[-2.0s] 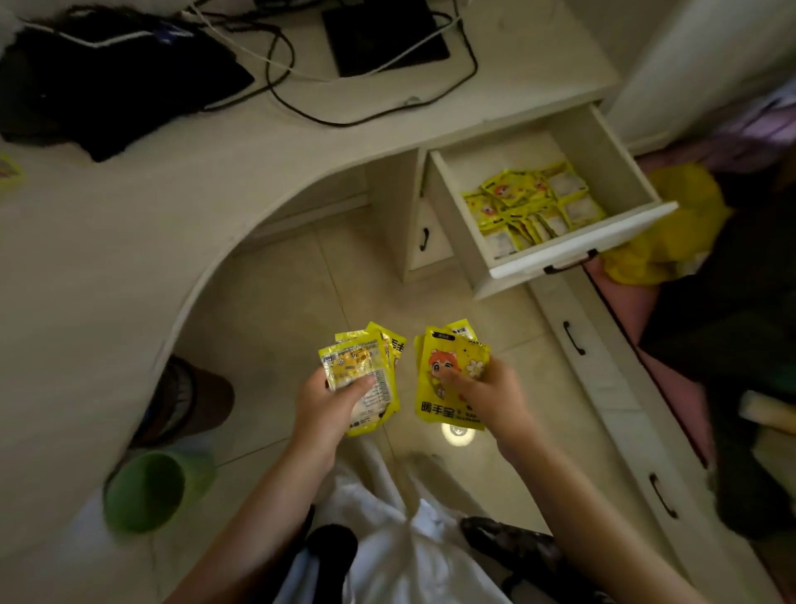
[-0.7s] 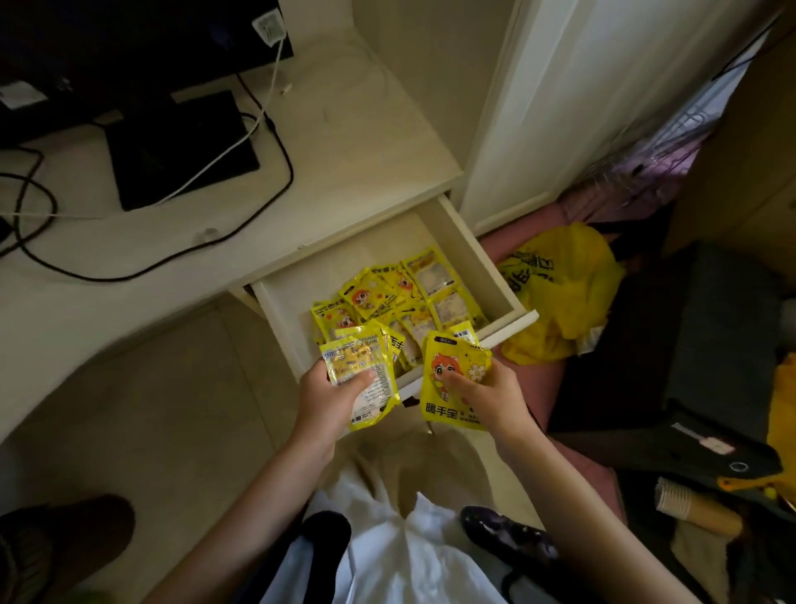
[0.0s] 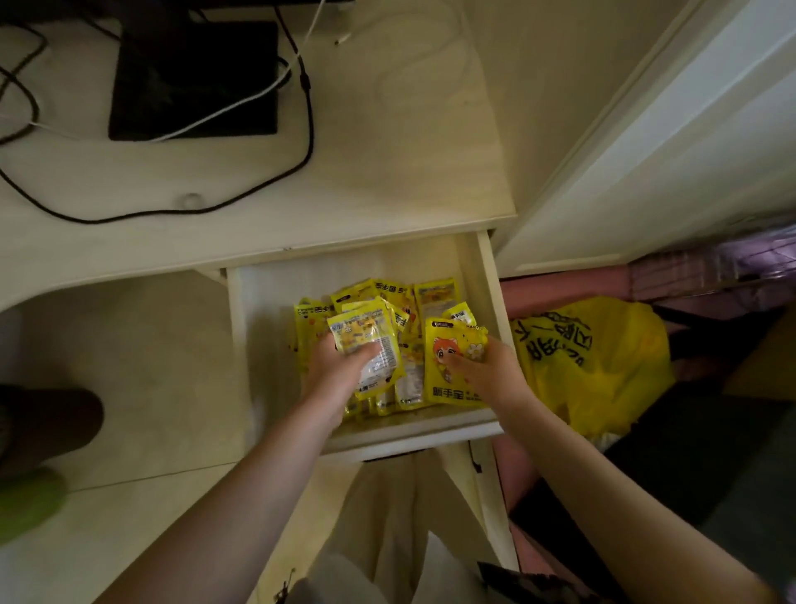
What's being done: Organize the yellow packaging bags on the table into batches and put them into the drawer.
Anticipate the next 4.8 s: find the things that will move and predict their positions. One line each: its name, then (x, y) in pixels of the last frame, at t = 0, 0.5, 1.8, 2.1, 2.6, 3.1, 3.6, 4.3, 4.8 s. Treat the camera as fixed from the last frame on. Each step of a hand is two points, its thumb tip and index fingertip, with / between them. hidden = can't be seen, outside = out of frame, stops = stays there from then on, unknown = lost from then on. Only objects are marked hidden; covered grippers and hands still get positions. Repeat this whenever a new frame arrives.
bunch of yellow packaging bags: (367, 344) (372, 280) (373, 279) (373, 279) (373, 279) (373, 279) hidden hidden hidden
bunch of yellow packaging bags: (455, 359) (428, 281) (427, 288) (427, 288) (427, 288) (427, 288) hidden hidden hidden
left hand: (386, 337)/(362, 330) (380, 265)/(355, 264) (321, 424)/(316, 405) (262, 522)/(256, 495) outside outside outside outside outside
right hand: (441, 353)/(445, 342) (412, 277)/(422, 278) (425, 384)/(419, 359) (346, 454)/(336, 429) outside/(123, 581) outside outside outside outside

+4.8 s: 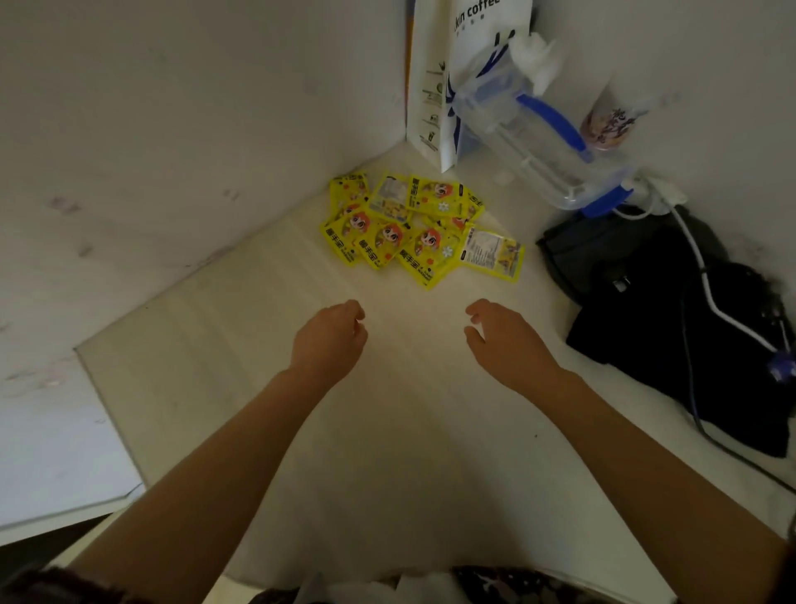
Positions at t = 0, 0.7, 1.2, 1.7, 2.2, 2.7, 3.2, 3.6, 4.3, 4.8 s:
bunch of yellow packaging bags: (368, 235) (369, 232) (362, 246) (354, 272) (354, 246) (350, 257) (347, 245) (348, 215) (341, 240) (333, 278)
bunch of yellow packaging bags: (463, 253) (457, 249) (461, 263) (455, 271) (432, 269) (437, 269) (445, 276) (438, 264) (443, 270) (454, 289)
left hand: (357, 320)/(360, 312) (398, 236)/(385, 223) (389, 259)/(375, 237) (360, 283)/(349, 256) (360, 239)/(350, 221) (352, 270)/(346, 246) (349, 242)/(337, 236) (351, 211)/(334, 179) (342, 238)/(324, 228) (337, 273)/(323, 262)
right hand: (469, 324)/(468, 308) (479, 246)/(479, 217) (476, 265)/(486, 235) (476, 274)/(467, 260) (450, 252)/(423, 241) (474, 277)/(445, 247) (455, 268)/(441, 259) (451, 247)/(445, 246) (451, 253)/(448, 238) (461, 275)/(463, 268)

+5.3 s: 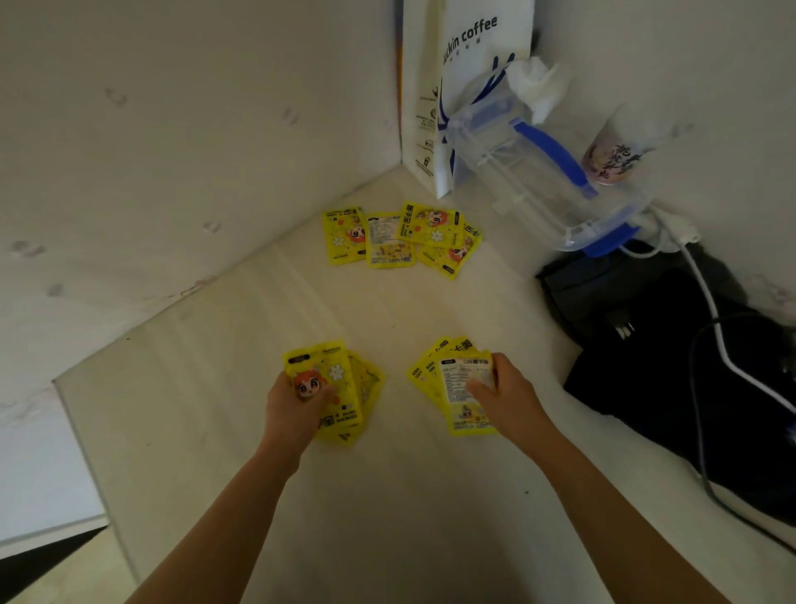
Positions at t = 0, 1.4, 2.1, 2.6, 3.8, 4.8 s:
bunch of yellow packaging bags: (330, 391) outside outside outside outside outside
bunch of yellow packaging bags: (459, 387) outside hidden hidden outside outside
left hand: (332, 388)/(319, 377) outside outside outside outside outside
right hand: (472, 377)/(476, 369) outside outside outside outside outside

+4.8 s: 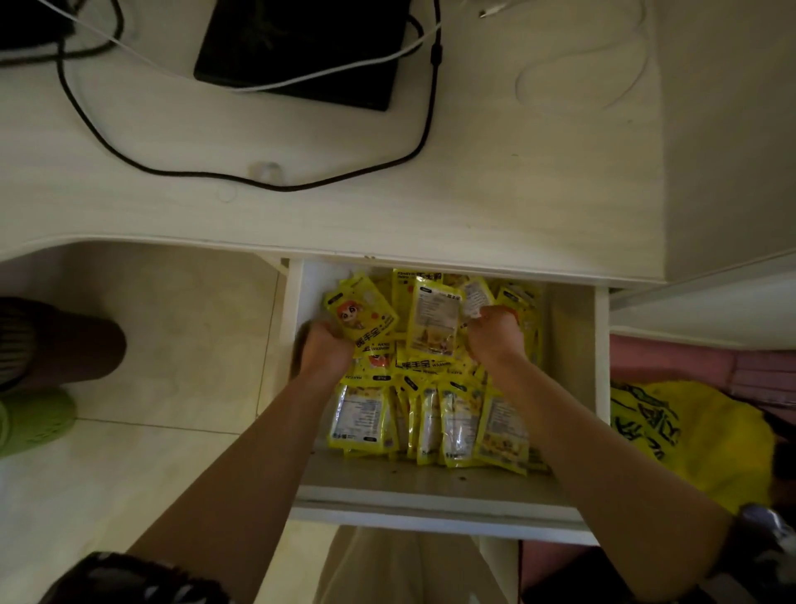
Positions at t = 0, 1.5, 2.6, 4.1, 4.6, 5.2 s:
bunch of yellow packaging bags: (361, 311) (343, 323) stops
left hand: (349, 340)/(341, 330) outside outside outside outside outside
right hand: (473, 323)/(474, 310) (149, 588)/(155, 544) outside outside outside outside

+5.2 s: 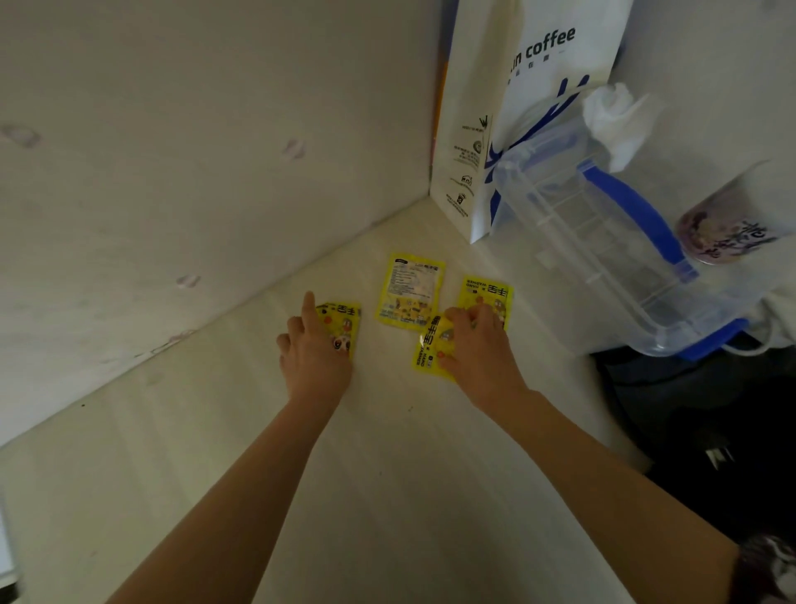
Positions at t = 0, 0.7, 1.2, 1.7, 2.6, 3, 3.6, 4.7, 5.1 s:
small stack of yellow packaging bags: (336, 331) (365, 289) (415, 294) (381, 368) outside outside outside hidden outside
small stack of yellow packaging bags: (460, 329) (477, 326) (470, 320) (470, 367) outside outside outside hidden outside
left hand: (339, 344)/(302, 293) (384, 292)/(358, 281) (430, 300)/(397, 278) (401, 374)/(373, 365) outside outside outside unknown
right hand: (440, 353)/(449, 314) (473, 314)/(511, 297) (468, 327)/(501, 307) (466, 379)/(487, 353) outside outside unknown

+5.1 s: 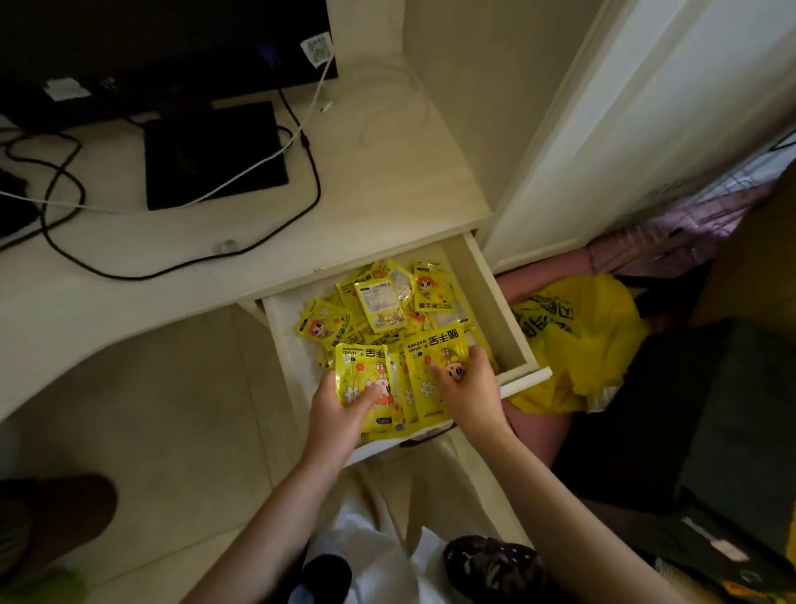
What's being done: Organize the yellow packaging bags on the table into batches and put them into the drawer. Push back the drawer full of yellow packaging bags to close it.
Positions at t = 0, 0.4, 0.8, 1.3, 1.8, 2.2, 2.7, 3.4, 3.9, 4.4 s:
white drawer with black handle: (396, 342) (396, 342) (396, 342) (396, 342) (396, 342) (396, 342) (396, 342) (382, 308) (378, 296) (373, 286)
small stack of yellow packaging bags: (368, 389) (374, 371) (369, 358) (367, 369) (367, 369) (367, 369) (367, 369) (367, 369) hidden hidden
small stack of yellow packaging bags: (437, 372) (431, 347) (421, 343) (428, 343) (428, 343) (428, 343) (428, 343) (428, 343) hidden hidden
left hand: (384, 380)/(355, 364) (392, 353)/(353, 362) (369, 358)/(347, 363) (356, 397)/(350, 389) (372, 457)/(377, 457) (366, 447)/(372, 453) (368, 433)/(372, 433) (329, 332)/(337, 338) (319, 295)/(324, 294) (321, 287)/(317, 281)
right hand: (430, 358)/(455, 352) (429, 332)/(441, 323) (421, 324)/(426, 327) (468, 337)/(462, 340) (502, 396)/(495, 403) (512, 374)/(511, 382) (510, 370)/(509, 374) (460, 287)/(462, 283) (445, 258)/(439, 249) (441, 252)/(433, 243)

